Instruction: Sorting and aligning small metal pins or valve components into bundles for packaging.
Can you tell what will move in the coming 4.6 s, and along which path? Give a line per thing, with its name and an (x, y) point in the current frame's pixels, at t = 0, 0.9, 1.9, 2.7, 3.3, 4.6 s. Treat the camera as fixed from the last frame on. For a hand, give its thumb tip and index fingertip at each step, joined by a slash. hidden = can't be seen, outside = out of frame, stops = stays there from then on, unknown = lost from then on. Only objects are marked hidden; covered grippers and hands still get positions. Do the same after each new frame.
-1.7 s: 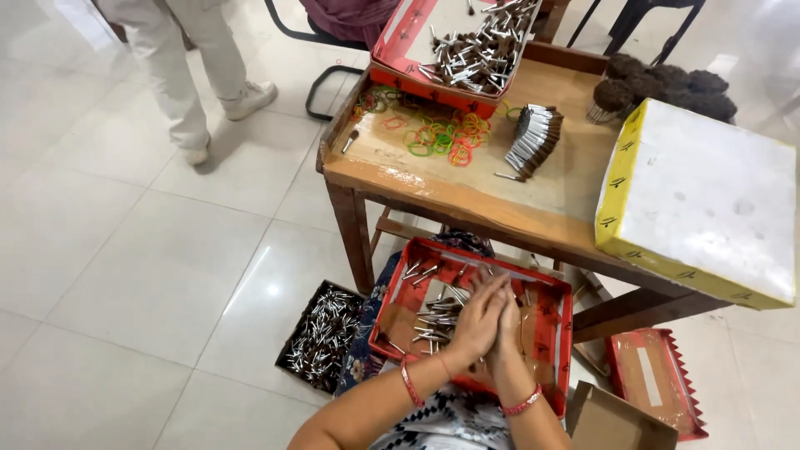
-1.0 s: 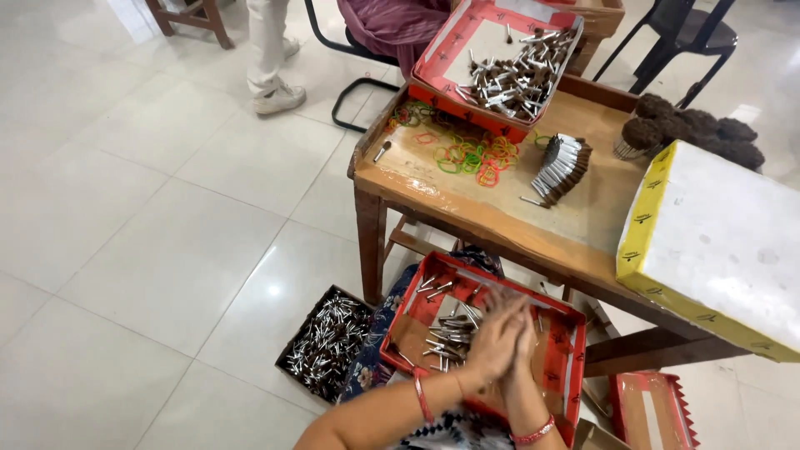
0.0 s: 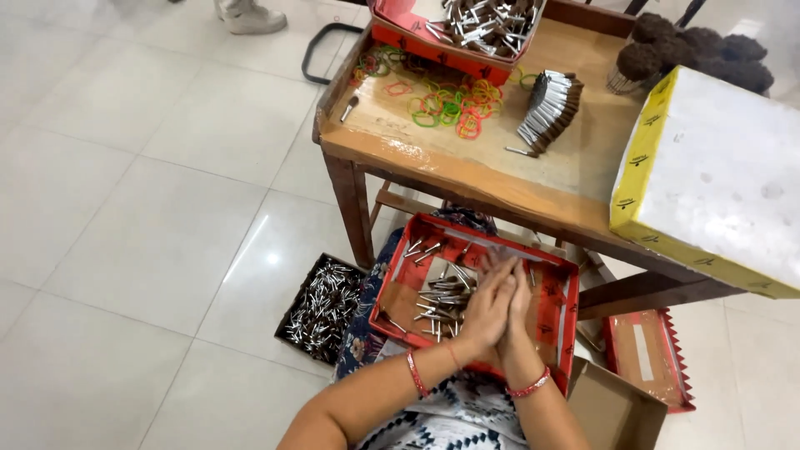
bundle of metal-ferrule brush heads: hidden (474, 289) hidden (504, 294) (502, 295) (504, 289)
left hand: (501, 265)/(504, 246) (488, 250)/(489, 230) (532, 283)/(530, 260) (488, 265)/(495, 251) (496, 278)/(499, 269) (486, 300)/(477, 288)
right hand: (507, 266)/(488, 256) (499, 262)/(479, 257) (531, 280)/(515, 253) (519, 279)/(503, 262) (517, 279)/(503, 269) (535, 275)/(511, 261)

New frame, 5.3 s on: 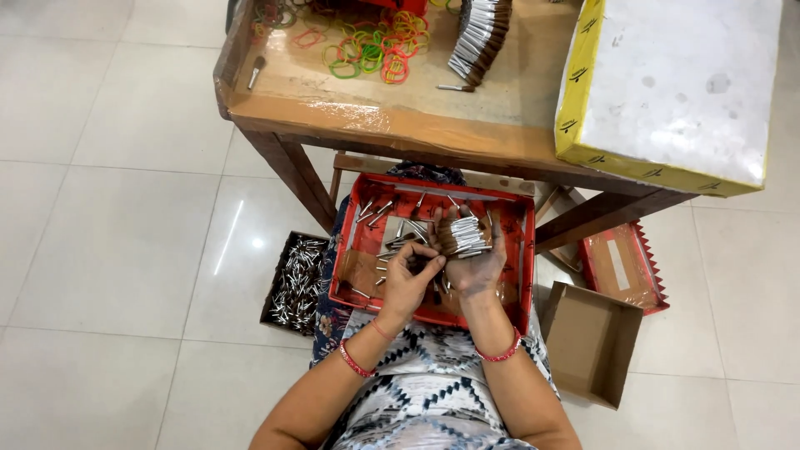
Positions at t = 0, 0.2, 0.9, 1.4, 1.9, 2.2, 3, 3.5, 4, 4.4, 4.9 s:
bundle of metal-ferrule brush heads: (465, 236) (464, 235) (446, 243) (444, 244) (451, 238) hidden hidden hidden hidden hidden hidden
left hand: (443, 260)/(436, 258) (442, 260)/(435, 258) (422, 225)/(427, 211) (409, 214)/(428, 204) (458, 225)/(462, 207) (465, 219)/(469, 198) (481, 216)/(481, 191) (481, 221)/(484, 200) (472, 215)/(476, 194) (473, 213)/(478, 191) (479, 218)/(481, 194)
right hand: (499, 218)/(464, 208) (499, 219)/(464, 205) (471, 225)/(446, 214) (466, 224)/(442, 214) (470, 230)/(446, 216) (471, 223)/(449, 209) (490, 216)/(472, 199) (490, 221)/(474, 202) (485, 214)/(467, 195) (484, 214)/(466, 201) (486, 214)/(472, 199)

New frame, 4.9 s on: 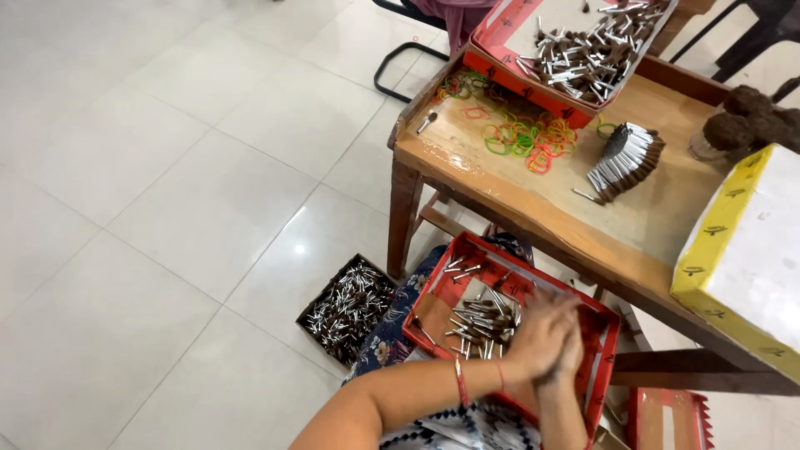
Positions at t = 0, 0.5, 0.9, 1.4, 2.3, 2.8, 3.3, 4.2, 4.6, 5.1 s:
left hand: (570, 317)/(577, 296) (572, 316)/(580, 298) (565, 311)/(572, 291) (569, 314)/(577, 295) (584, 324)/(594, 306) (584, 324)/(593, 306) (578, 324)/(586, 306) (580, 309)/(585, 290) (577, 314)/(584, 297) (581, 320)/(588, 301)
right hand: (571, 316)/(558, 296) (575, 319)/(558, 297) (575, 318)/(560, 295) (574, 320)/(558, 294) (588, 322)/(565, 296) (583, 322)/(562, 297) stops

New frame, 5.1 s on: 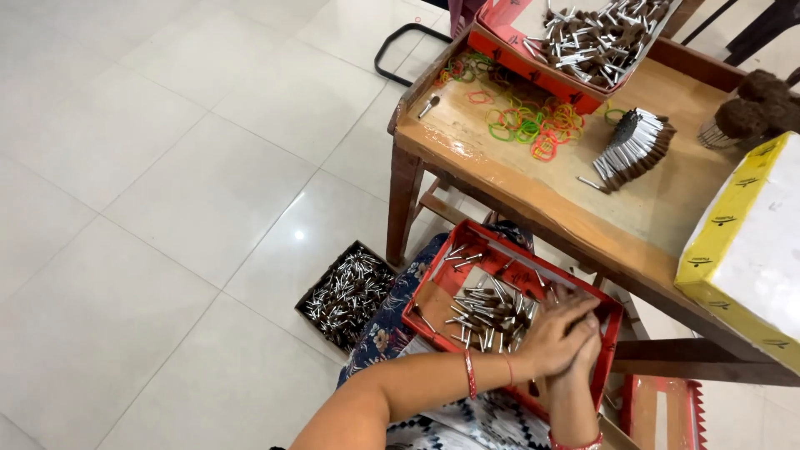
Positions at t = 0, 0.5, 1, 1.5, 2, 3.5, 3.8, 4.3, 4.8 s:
right hand: (580, 309)/(562, 285) (594, 309)/(574, 280) (592, 310)/(574, 283) (586, 309)/(566, 282) (586, 308)/(568, 280) (589, 311)/(572, 288) (589, 308)/(573, 281) (591, 319)/(576, 295) (584, 311)/(567, 288)

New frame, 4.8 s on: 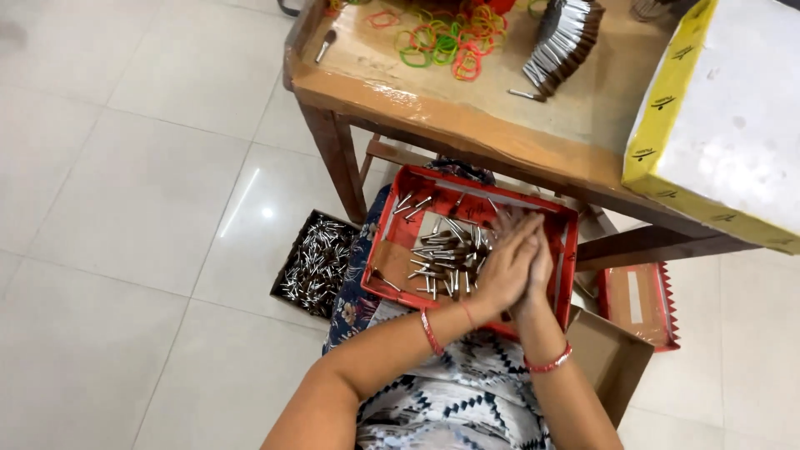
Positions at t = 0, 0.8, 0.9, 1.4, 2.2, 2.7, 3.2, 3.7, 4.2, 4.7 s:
right hand: (534, 233)/(516, 214) (544, 238)/(527, 213) (546, 243)/(533, 218) (548, 243)/(530, 217) (541, 244)/(521, 220) (541, 240)/(523, 216) (546, 251)/(531, 223) (547, 247)/(528, 219) (545, 250)/(527, 224) (538, 252)/(523, 225)

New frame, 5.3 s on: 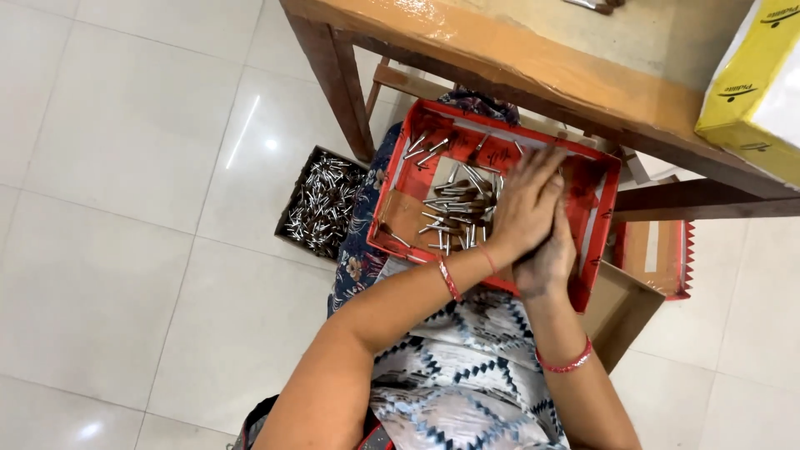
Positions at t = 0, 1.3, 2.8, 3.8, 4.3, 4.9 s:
bundle of metal-ferrule brush heads: hidden (533, 234) hidden hidden hidden (500, 221)
left hand: (570, 191)/(575, 160) (562, 183)/(572, 153) (563, 189)/(570, 159) (549, 174)/(558, 144) (536, 178)/(545, 152) (534, 160)/(542, 136)
right hand: (575, 200)/(558, 170) (565, 199)/(552, 171) (573, 197)/(556, 166) (553, 179)/(534, 154) (531, 171)/(507, 151) (521, 174)/(495, 163)

